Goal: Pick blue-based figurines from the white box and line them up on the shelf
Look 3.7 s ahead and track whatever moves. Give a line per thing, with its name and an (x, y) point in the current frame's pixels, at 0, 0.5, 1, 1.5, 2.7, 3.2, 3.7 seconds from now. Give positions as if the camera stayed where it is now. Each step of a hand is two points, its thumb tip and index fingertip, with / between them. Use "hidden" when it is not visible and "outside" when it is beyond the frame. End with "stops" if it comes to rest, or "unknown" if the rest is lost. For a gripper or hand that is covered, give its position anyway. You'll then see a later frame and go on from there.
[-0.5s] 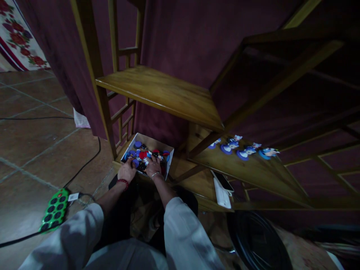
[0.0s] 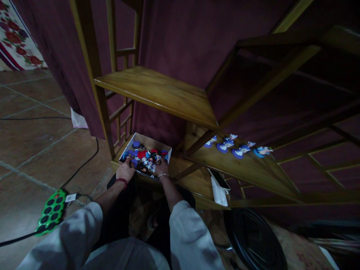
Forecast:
right hand: (159, 164)/(158, 158) (156, 161)/(158, 155) (154, 163)/(154, 157) (155, 167)/(152, 162) (153, 169)/(153, 164) stops

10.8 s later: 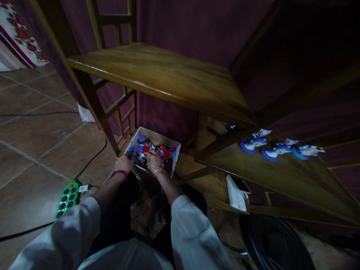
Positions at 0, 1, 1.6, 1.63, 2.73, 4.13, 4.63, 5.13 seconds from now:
white figurine with purple-blue round base: hidden hidden hidden hidden (148, 157) (158, 168) stops
left hand: (132, 157)/(131, 153) (132, 156)/(132, 154) (132, 156)/(133, 154) (133, 156)/(133, 154) (143, 161)/(142, 153) (154, 172)/(155, 165) stops
right hand: (148, 157)/(143, 154) (141, 148)/(139, 146) (144, 142)/(143, 142) (145, 143)/(143, 142) (152, 155)/(153, 150) (161, 166)/(162, 163) (159, 167)/(160, 160) (159, 169)/(160, 162)

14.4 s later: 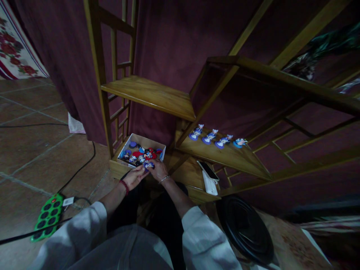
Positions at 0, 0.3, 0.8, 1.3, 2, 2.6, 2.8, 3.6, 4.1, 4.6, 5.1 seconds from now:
white figurine with purple-blue round base: (148, 166) (147, 166) (150, 166) (153, 167) (162, 166) (183, 173) (192, 175) (226, 174) (240, 170) (243, 159) (244, 155)
left hand: (145, 169)/(146, 164) (145, 170)/(146, 164) (147, 170)/(147, 166) (151, 167)/(150, 165) (160, 170)/(159, 167) (183, 178)/(181, 174) (191, 181)/(188, 176) (224, 183)/(229, 177) (238, 179)/(241, 174) (241, 169)/(248, 167) (248, 168)/(257, 168)
right hand: (148, 167)/(147, 163) (148, 168)/(146, 163) (150, 168)/(148, 163) (153, 168)/(154, 161) (161, 170)/(163, 165) (183, 177)/(183, 170) (192, 179)/(191, 174) (226, 178)/(222, 173) (240, 172)/(236, 169) (241, 160)/(239, 158) (242, 157)/(241, 155)

